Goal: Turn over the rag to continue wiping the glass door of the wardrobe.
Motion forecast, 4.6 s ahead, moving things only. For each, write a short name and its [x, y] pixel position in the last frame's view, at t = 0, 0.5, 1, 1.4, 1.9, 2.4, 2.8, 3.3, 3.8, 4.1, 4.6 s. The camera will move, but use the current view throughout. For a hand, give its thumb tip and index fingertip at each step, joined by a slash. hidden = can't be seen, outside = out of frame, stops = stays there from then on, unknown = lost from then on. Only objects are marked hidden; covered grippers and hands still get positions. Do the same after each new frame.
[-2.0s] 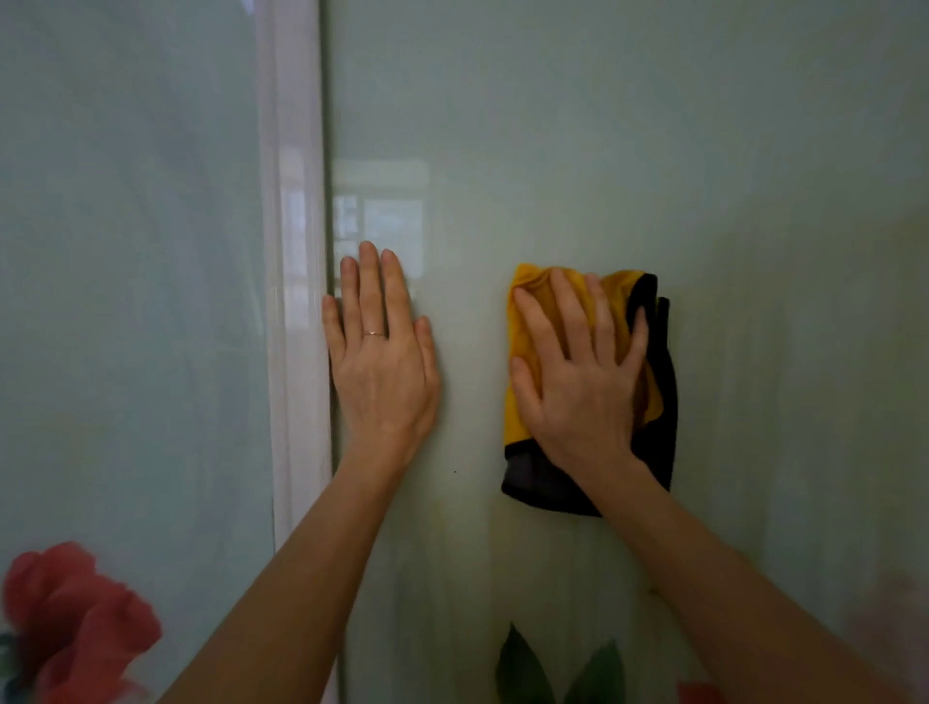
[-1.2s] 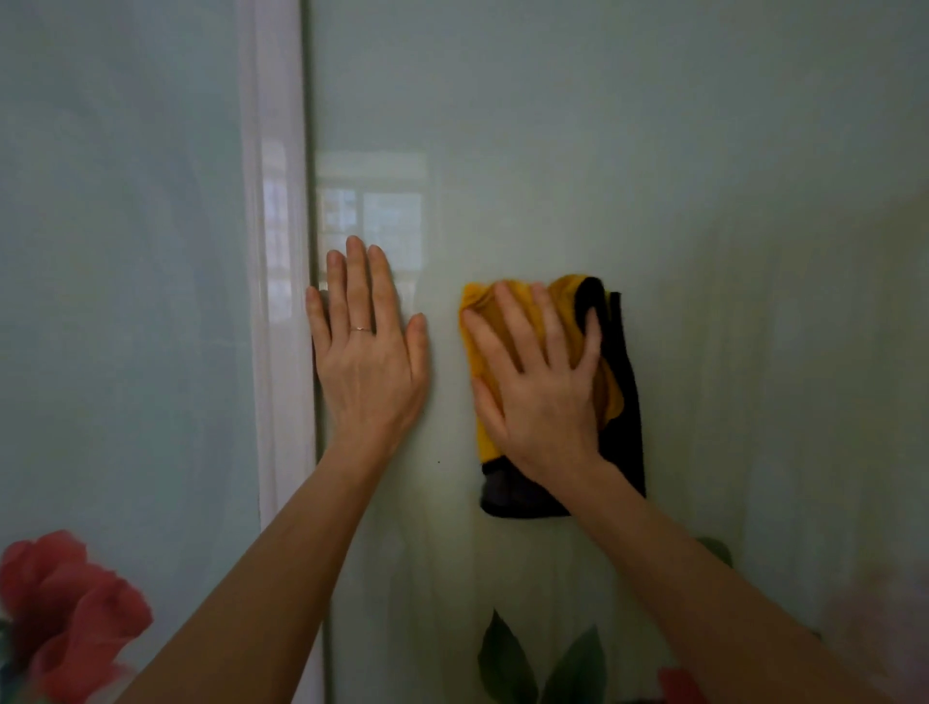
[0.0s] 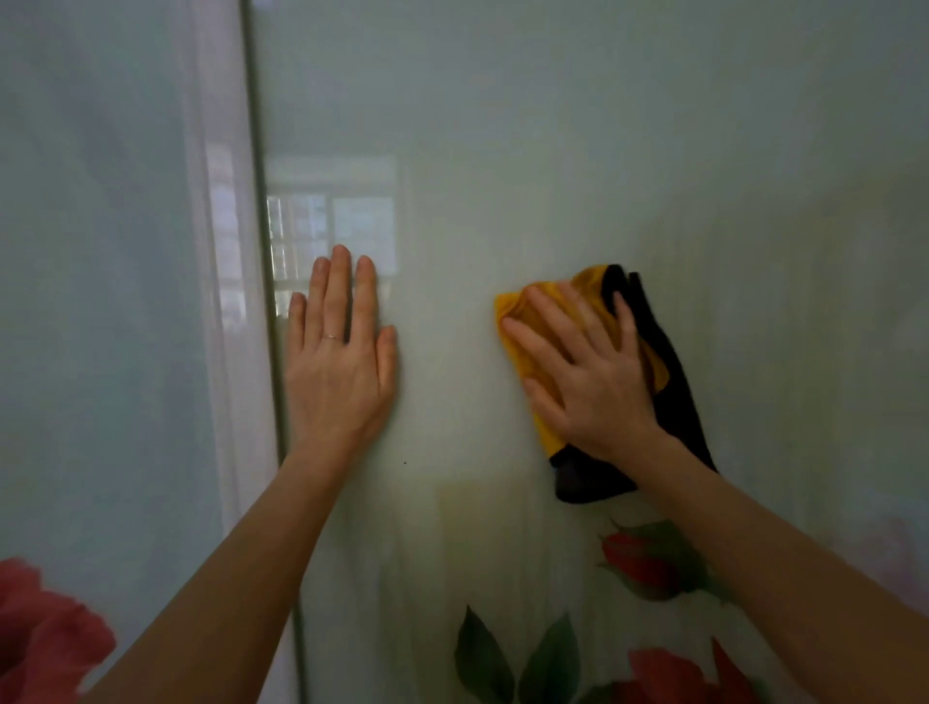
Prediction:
yellow and black cleaning rag: [599, 380] [595, 383] [630, 380] [647, 374] [713, 361] [718, 318] [717, 299] [742, 264] [735, 346] [741, 376] [754, 369]
left hand: [378, 319]/[350, 255] [379, 322]/[350, 256] [437, 317]/[414, 253] [504, 313]/[490, 251] [589, 278]/[586, 219] stops
right hand: [527, 360]/[514, 309] [515, 365]/[499, 312] [548, 360]/[531, 308] [575, 335]/[583, 278] [648, 315]/[667, 258] [646, 277]/[650, 219] [660, 248]/[673, 192] [702, 196]/[725, 143] [700, 271]/[732, 222] [657, 356]/[646, 300] [666, 353]/[655, 300]

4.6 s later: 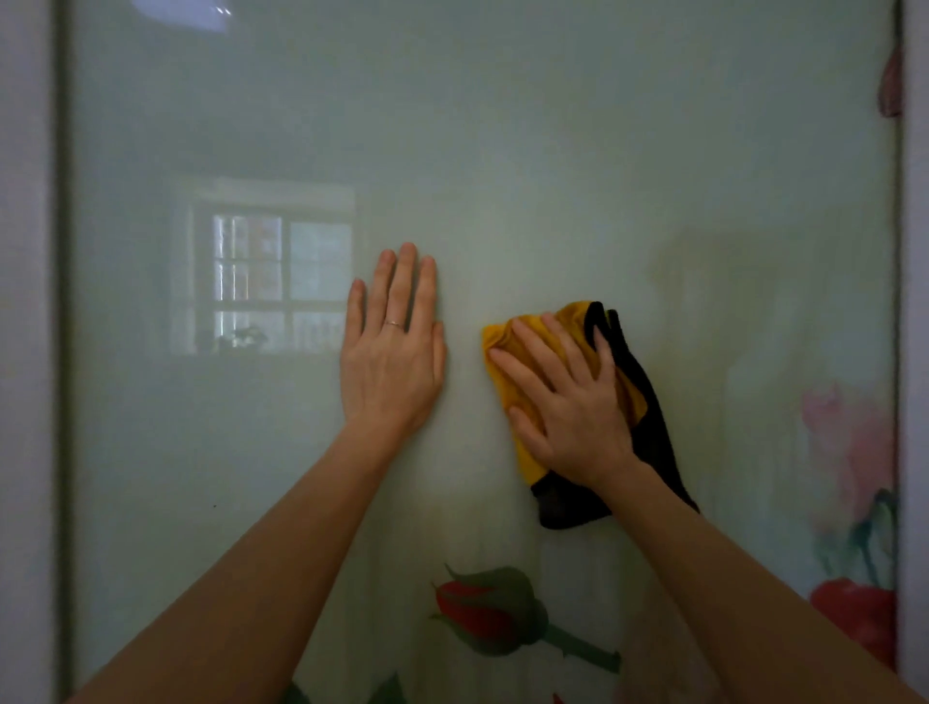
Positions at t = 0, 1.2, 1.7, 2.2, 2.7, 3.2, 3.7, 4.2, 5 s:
yellow and black cleaning rag: [585, 412] [665, 416] [675, 399] [666, 349] [696, 428] [686, 401] [707, 327] [715, 300] [735, 409]
left hand: [429, 319]/[417, 255] [520, 309]/[515, 254] [519, 308]/[516, 254] [518, 308]/[515, 254] [567, 310]/[576, 249] [571, 309]/[576, 251] [567, 310]/[576, 250] [568, 310]/[578, 251] [663, 301]/[655, 248]
right hand: [509, 394]/[497, 341] [615, 373]/[631, 322] [636, 339]/[659, 293] [616, 306]/[629, 254] [642, 380]/[654, 330] [627, 357]/[637, 307] [684, 258]/[714, 219] [685, 239]/[707, 191] [704, 339]/[719, 302]

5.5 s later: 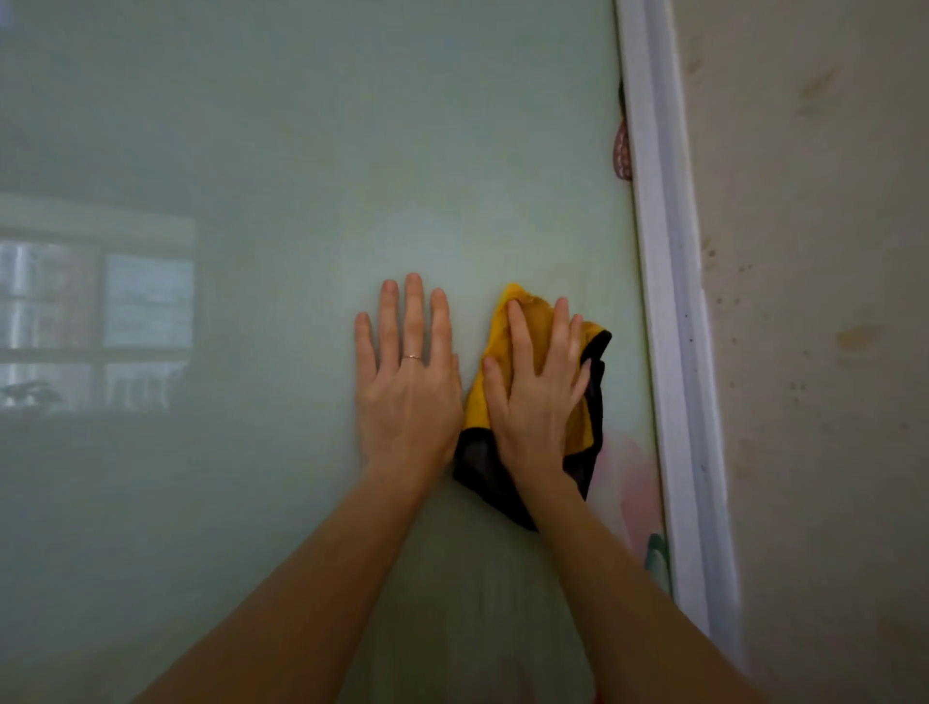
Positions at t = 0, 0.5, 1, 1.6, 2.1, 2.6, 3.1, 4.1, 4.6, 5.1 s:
yellow and black cleaning rag: [534, 406] [548, 394] [571, 333] [581, 396] [566, 448] [595, 451] [614, 470] [537, 522] [510, 529] [431, 560]
left hand: [446, 349]/[427, 289] [452, 348]/[434, 289] [451, 349]/[430, 289] [449, 349]/[428, 289] [449, 349]/[428, 289] [450, 351]/[429, 290] [448, 350]/[430, 289] [457, 355]/[442, 295] [392, 364]/[402, 312] [301, 369]/[310, 304]
right hand: [492, 355]/[517, 308] [511, 328]/[535, 283] [537, 264]/[566, 229] [555, 325]/[585, 293] [524, 383]/[547, 344] [547, 403]/[566, 354] [574, 414]/[594, 367] [482, 458]/[506, 404] [453, 468]/[474, 412] [353, 525]/[358, 452]

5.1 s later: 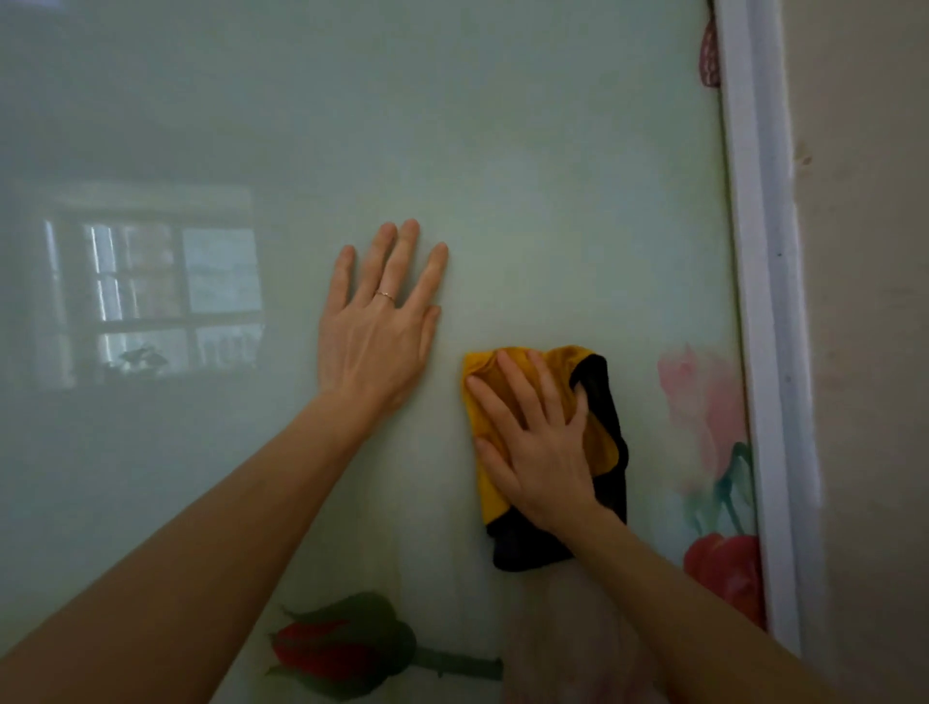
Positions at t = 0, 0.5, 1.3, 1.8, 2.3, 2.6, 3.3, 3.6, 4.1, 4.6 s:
yellow and black cleaning rag: [546, 453] [488, 471] [467, 437] [413, 506] [363, 494] [288, 497] [267, 562] [261, 470] [162, 511] [105, 562]
left hand: [427, 298]/[427, 241] [355, 300]/[348, 233] [335, 302]/[340, 243] [271, 310]/[272, 246] [164, 338]/[150, 265] [128, 342]/[114, 267] [80, 361]/[70, 284] [58, 368]/[46, 293] outside outside
right hand: [476, 428]/[476, 368] [413, 454]/[393, 402] [407, 378]/[407, 323] [343, 470]/[326, 412] [284, 461]/[264, 407] [211, 448]/[208, 378] [176, 539]/[144, 478] [187, 409]/[190, 338] [68, 460]/[49, 383] outside

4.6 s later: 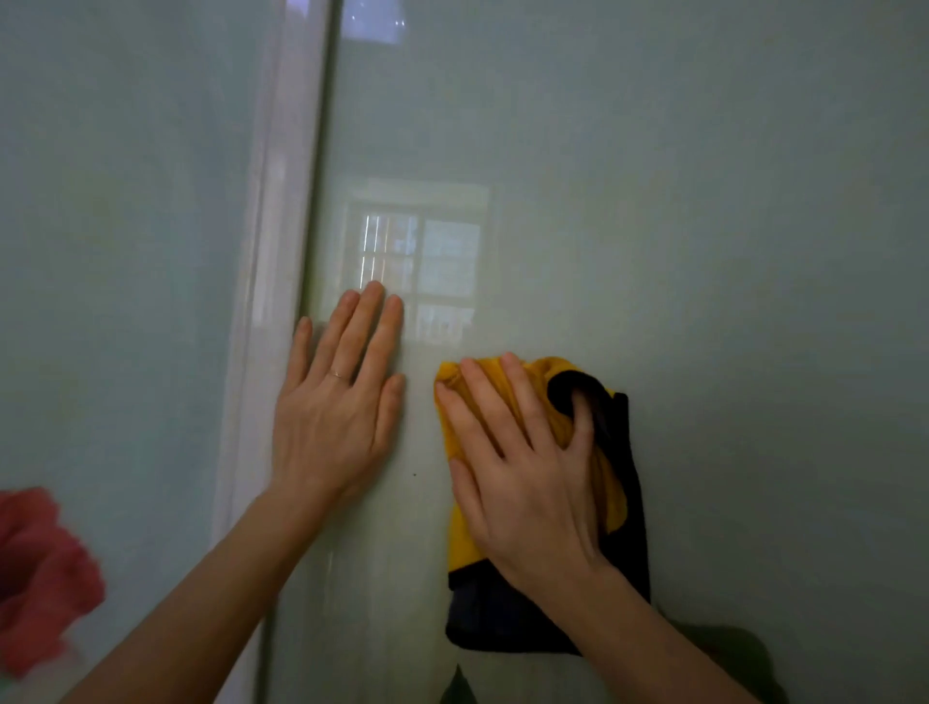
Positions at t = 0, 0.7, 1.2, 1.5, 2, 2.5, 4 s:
yellow and black cleaning rag: [541, 501] [536, 467] [486, 470] [438, 535] [416, 523] [348, 498] [344, 551]
left hand: [389, 363]/[378, 292] [391, 366]/[381, 296] [345, 404]/[342, 333] [330, 403]/[323, 336] [307, 415]/[281, 345] [257, 443]/[240, 375] [257, 528]/[254, 458]
right hand: [462, 441]/[455, 377] [474, 399]/[466, 336] [429, 398]/[430, 329] [376, 468]/[365, 409] [361, 451]/[344, 403] [303, 411]/[290, 370] [297, 474]/[313, 412]

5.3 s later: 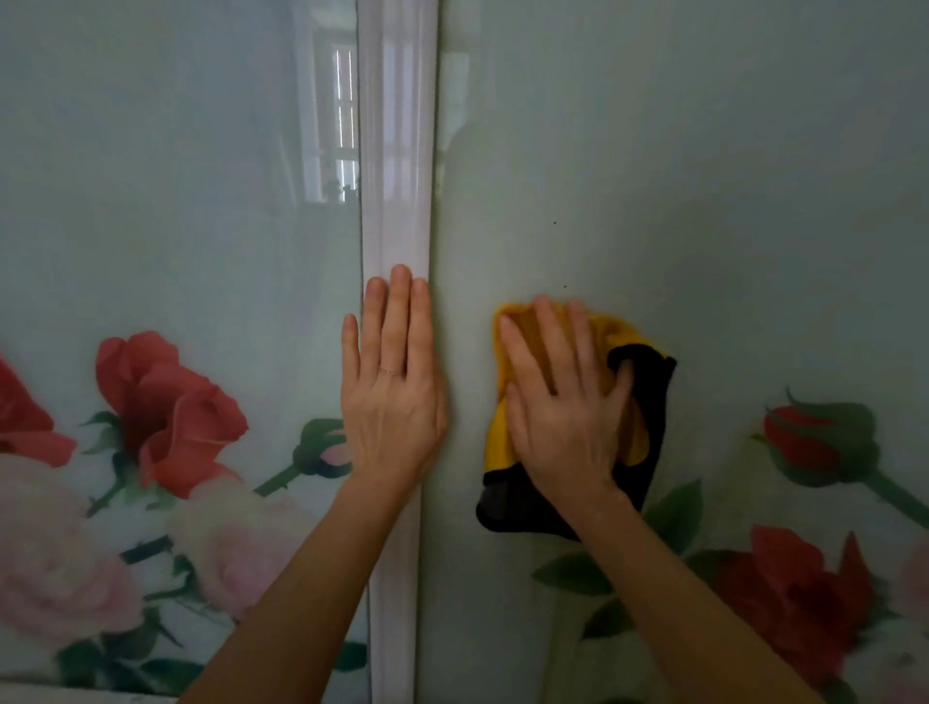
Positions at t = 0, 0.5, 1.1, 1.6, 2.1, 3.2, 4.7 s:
yellow and black cleaning rag: [572, 418] [576, 435] [549, 445] [489, 472] [600, 491] [721, 461] [804, 486]
left hand: [407, 351]/[398, 282] [422, 346]/[398, 283] [433, 347]/[400, 286] [414, 346]/[399, 290] [398, 358]/[398, 293] [461, 382]/[467, 316] [606, 392]/[590, 331]
right hand: [517, 369]/[518, 309] [520, 388]/[516, 332] [495, 393]/[498, 337] [434, 415]/[456, 362] [554, 428]/[578, 383] [664, 403]/[700, 344] [749, 423]/[795, 371]

